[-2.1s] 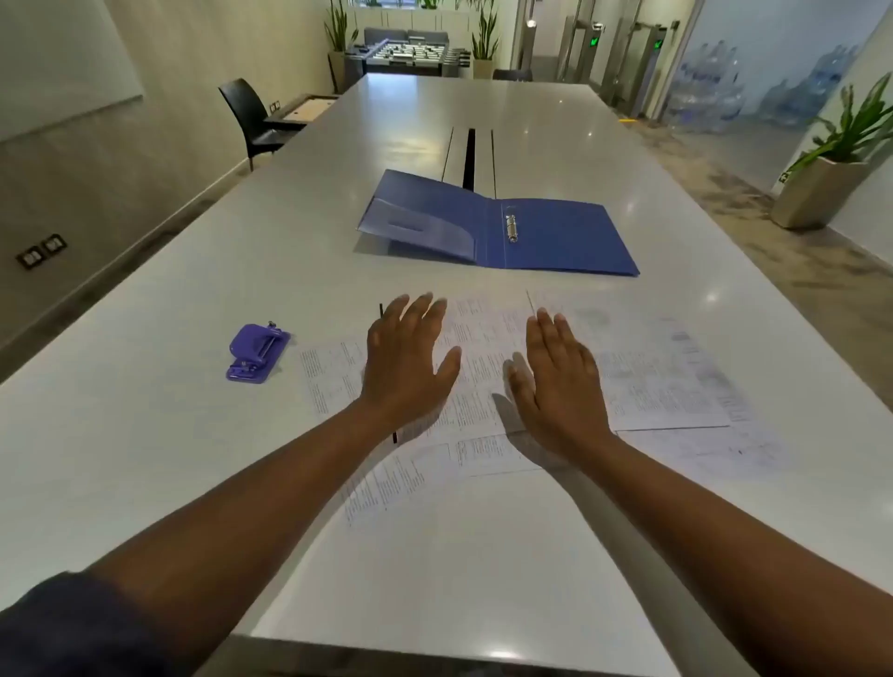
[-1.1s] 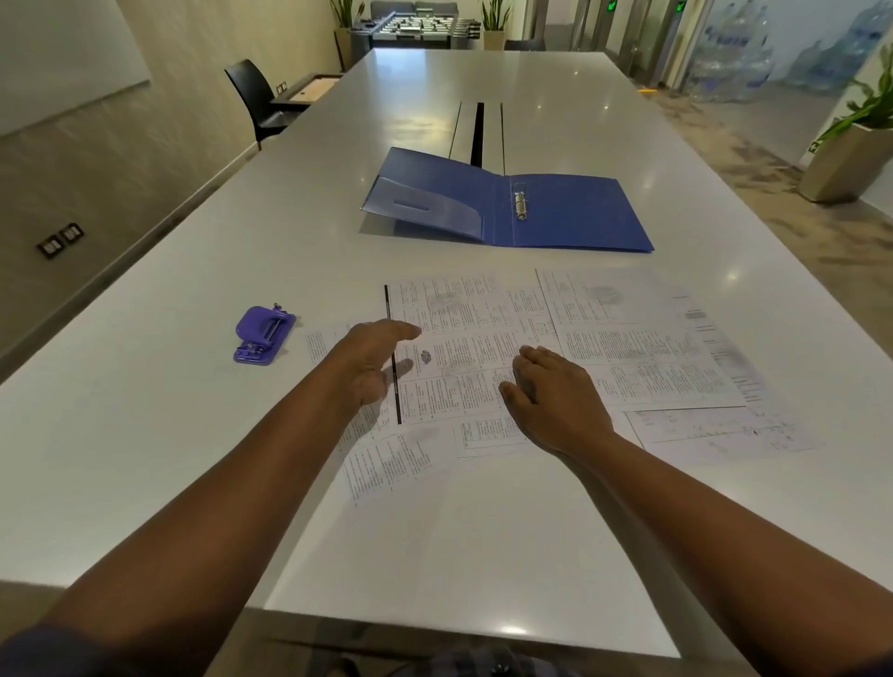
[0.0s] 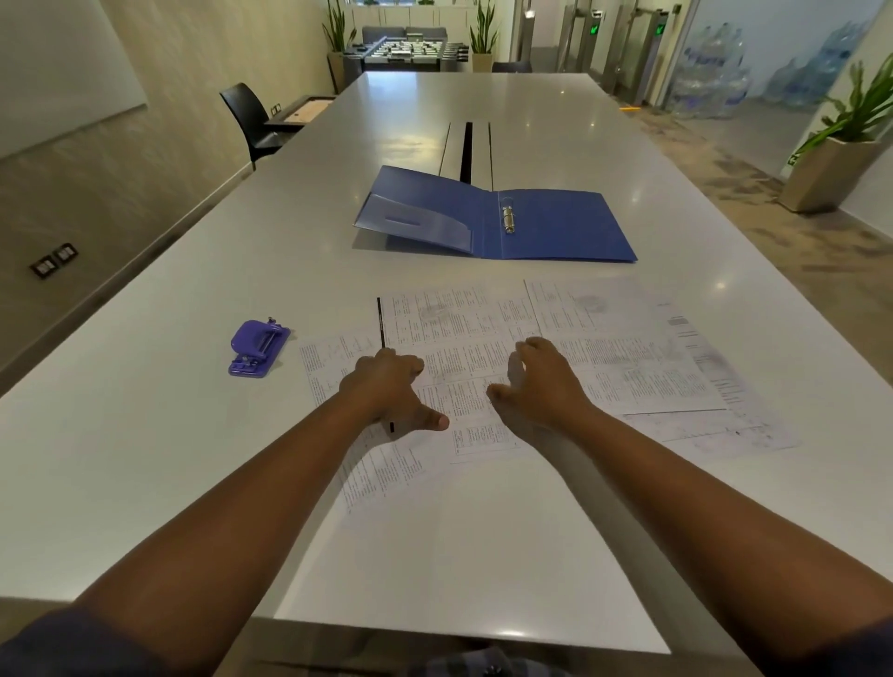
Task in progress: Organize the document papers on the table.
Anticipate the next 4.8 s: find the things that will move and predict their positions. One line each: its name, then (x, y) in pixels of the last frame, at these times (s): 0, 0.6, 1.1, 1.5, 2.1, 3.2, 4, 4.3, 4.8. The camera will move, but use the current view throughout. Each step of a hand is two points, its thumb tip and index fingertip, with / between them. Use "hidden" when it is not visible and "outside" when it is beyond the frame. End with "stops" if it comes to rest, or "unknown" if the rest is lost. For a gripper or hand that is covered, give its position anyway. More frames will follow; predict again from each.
printed sheet with black stripe: (458, 356) (450, 354) (457, 307) (487, 321) (516, 343) (436, 286) (422, 301) (410, 238) hidden
printed sheet with round watermark: (617, 342) (617, 342) (617, 342) (617, 342) (649, 334) (599, 248) (521, 277) (522, 233) (527, 275)
left hand: (450, 426)/(415, 370) (448, 428)/(416, 364) (414, 298)/(368, 308) (434, 314)/(437, 312) (466, 334)/(467, 336) (390, 262)/(395, 271) (439, 251)/(455, 257) (439, 251)/(442, 244) (453, 268)/(458, 263)
right hand: (488, 388)/(514, 367) (518, 367)/(511, 367) (544, 333)/(536, 347) (587, 332)/(586, 349) (629, 380)/(682, 364) (666, 295)/(669, 314) (560, 314)/(557, 290) (565, 303)/(559, 278) (551, 303)/(556, 277)

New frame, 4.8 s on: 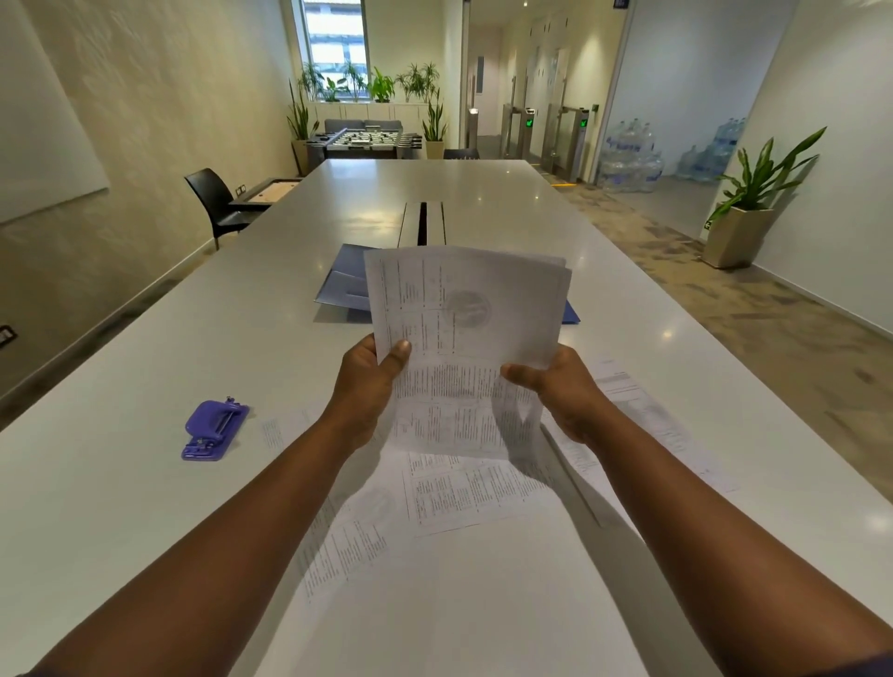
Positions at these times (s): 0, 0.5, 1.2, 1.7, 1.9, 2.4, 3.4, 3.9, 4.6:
printed sheet with round watermark: (463, 353) (470, 347) (467, 402) (470, 429) (473, 430) (476, 432) hidden hidden hidden
printed sheet with Aakash letterhead: (642, 426) (642, 426) (642, 426) (602, 435) (604, 434) (610, 430) (497, 360) (483, 327) (481, 347)
left hand: (407, 341)/(412, 336) (409, 344)/(415, 335) (417, 390)/(419, 389) (415, 429)/(411, 424) (415, 429)/(412, 425) (415, 427)/(416, 426) (422, 341)/(437, 339) (419, 328)/(418, 324) (425, 343)/(420, 327)
right hand: (500, 368)/(504, 344) (500, 369)/(502, 351) (569, 375)/(574, 380) (627, 435)/(665, 425) (629, 437)/(674, 430) (678, 429)/(675, 432) (556, 364)/(555, 372) (532, 342)/(526, 328) (515, 359)/(517, 333)

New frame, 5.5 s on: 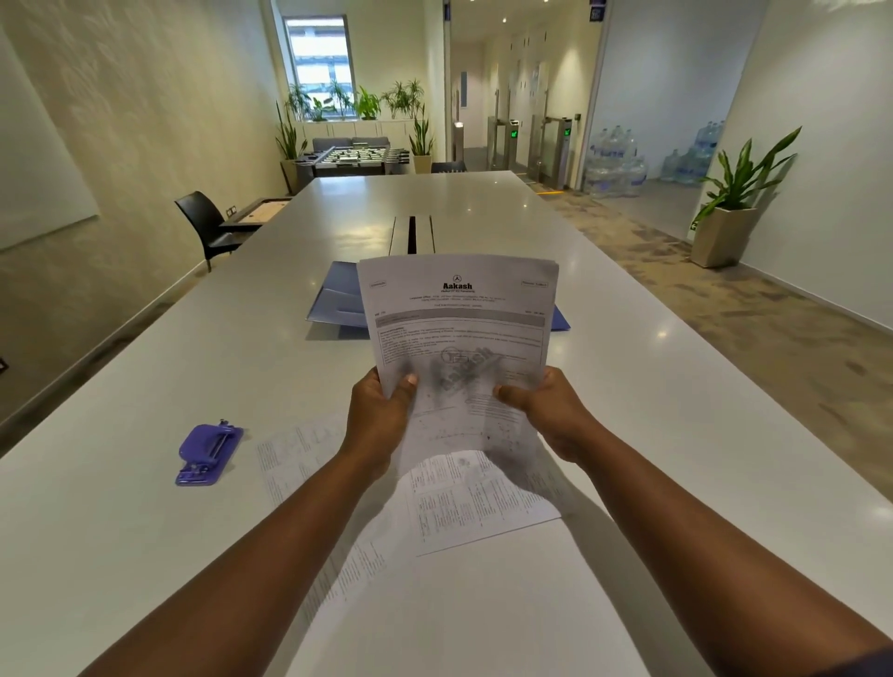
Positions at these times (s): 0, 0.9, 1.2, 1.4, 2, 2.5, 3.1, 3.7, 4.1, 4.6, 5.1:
printed sheet with Aakash letterhead: (460, 363) (447, 424) (447, 440) (443, 440) (435, 432) (368, 387) (374, 367) hidden hidden hidden hidden
printed sheet with boxed text: (477, 496) (477, 496) (477, 496) (517, 444) (522, 440) (513, 383) (471, 366) (457, 355) (461, 331) (471, 356) (475, 357)
left hand: (411, 370)/(410, 359) (408, 427)/(411, 418) (405, 449)/(407, 443) (406, 450)/(411, 443) (397, 439)/(399, 426) (324, 385)/(326, 379) (386, 374)/(393, 366) (404, 336)/(420, 345) (418, 347)/(418, 340) (438, 365)/(432, 351) (445, 371)/(440, 354)
right hand: (496, 390)/(490, 371) (515, 428)/(503, 414) (523, 446)/(528, 416) (520, 437)/(536, 415) (544, 424)/(538, 432) (575, 369)/(564, 379) (533, 356)/(528, 362) (520, 352)/(519, 354) (514, 351)/(522, 331) (510, 373)/(508, 352) (511, 380)/(507, 358)

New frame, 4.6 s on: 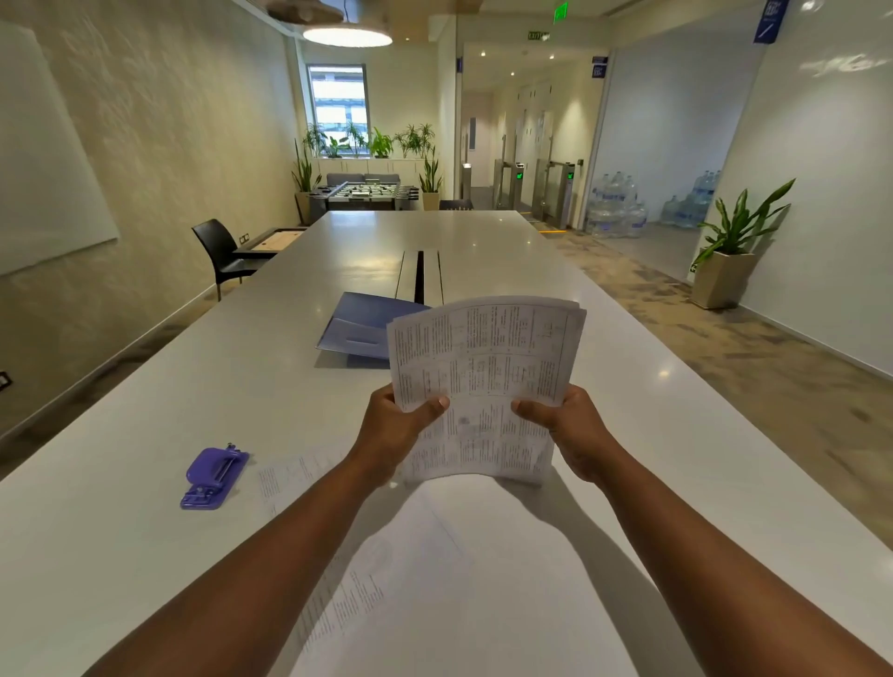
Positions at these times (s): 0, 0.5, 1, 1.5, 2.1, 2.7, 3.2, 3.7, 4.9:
printed sheet with boxed text: (481, 391) (484, 390) (475, 422) (478, 457) (482, 475) (468, 473) (473, 472) (473, 471) (482, 462)
printed sheet with faint watermark: (356, 537) (356, 537) (356, 537) (353, 519) (374, 498) (367, 496) (368, 494) (370, 494) (446, 422)
left hand: (445, 397)/(440, 383) (452, 403)/(448, 386) (422, 400)/(426, 409) (390, 488)/(380, 445) (392, 465)/(353, 454) (392, 473)/(340, 456) (385, 472)/(334, 454) (385, 477)/(347, 448) (444, 380)/(448, 395)
right hand: (515, 408)/(513, 387) (516, 414)/(511, 393) (514, 411)/(511, 405) (511, 442)/(511, 436) (517, 469)/(515, 463) (504, 470)/(502, 467) (508, 472)/(505, 468) (507, 472)/(503, 466) (476, 428)/(468, 418)

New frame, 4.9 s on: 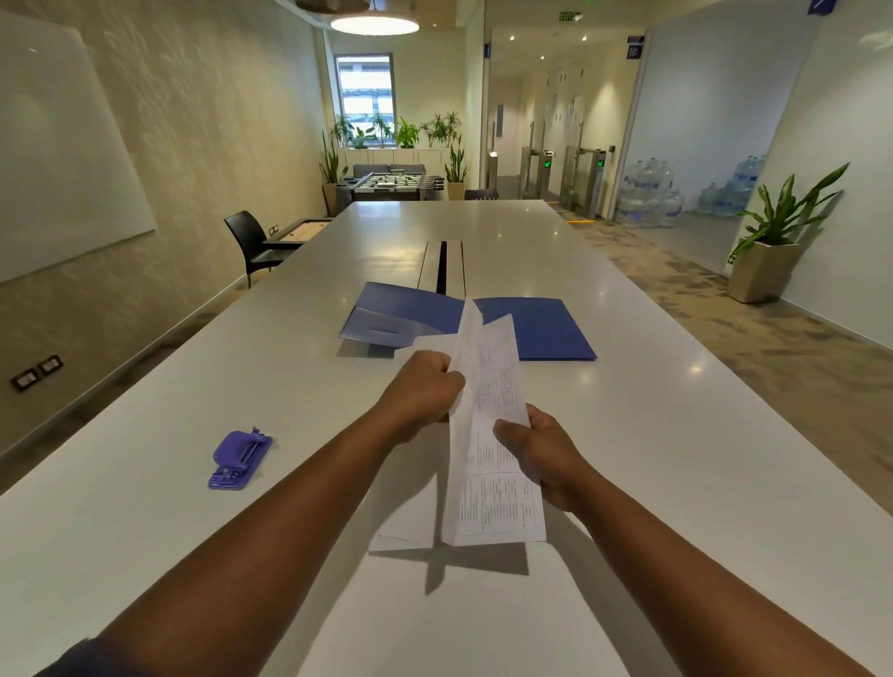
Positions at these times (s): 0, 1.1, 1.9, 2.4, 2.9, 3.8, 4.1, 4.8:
printed sheet with boxed text: (500, 454) (495, 479) hidden hidden hidden hidden hidden hidden
printed sheet with faint watermark: (460, 412) (469, 346) (463, 429) (471, 412) (473, 385) (481, 375) (490, 380) (494, 376)
left hand: (463, 370)/(466, 386) (421, 310)/(436, 301) (408, 393)/(414, 400) (415, 372)/(415, 373) (417, 367)/(419, 358) (432, 382)/(433, 365) (437, 377)/(440, 367) (444, 388)/(447, 376)
right hand: (495, 419)/(486, 409) (531, 414)/(520, 412) (524, 403)/(513, 401) (523, 404)/(516, 394) (524, 410)/(518, 389) (520, 403)/(515, 379) (524, 413)/(521, 384) (524, 418)/(524, 385)

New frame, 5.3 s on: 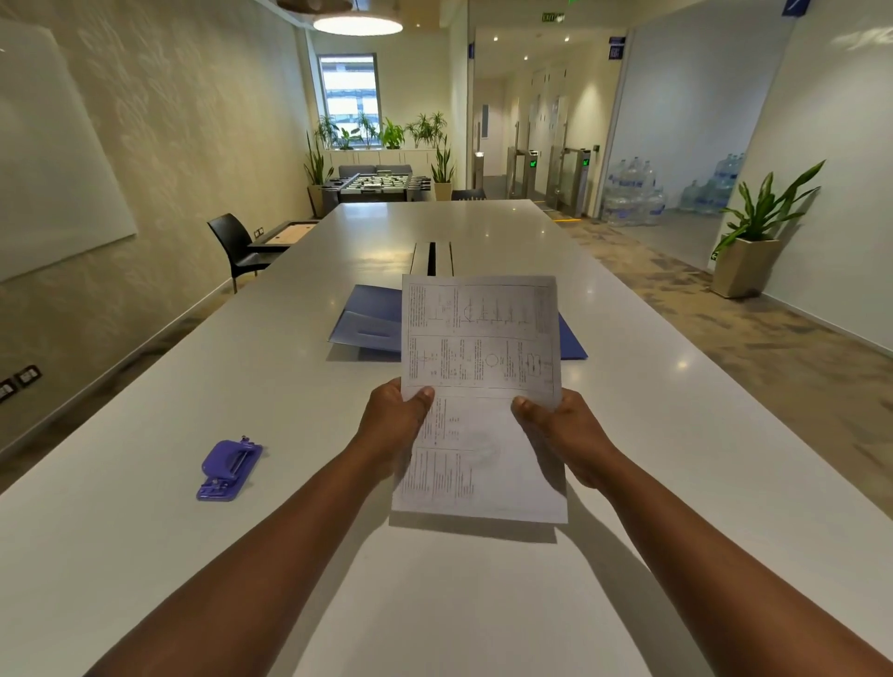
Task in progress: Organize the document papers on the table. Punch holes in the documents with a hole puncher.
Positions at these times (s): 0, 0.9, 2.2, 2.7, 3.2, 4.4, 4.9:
purple hole punch: (229, 469) (229, 469) (222, 467) (281, 445) (420, 435) (447, 449) (449, 450)
printed sheet with faint watermark: (480, 395) (477, 433) (321, 447) (384, 430) (527, 434) (534, 446) (538, 446)
left hand: (429, 384)/(433, 382) (394, 421)/(390, 427) (223, 440)/(223, 455) (285, 423)/(282, 429) (419, 414)/(418, 421) (441, 432)/(440, 440) (439, 433)/(440, 441)
right hand: (516, 393)/(518, 380) (515, 429)/(513, 420) (358, 432)/(359, 424) (418, 418)/(419, 411) (562, 428)/(559, 421) (563, 434)/(559, 428) (566, 437)/(562, 431)

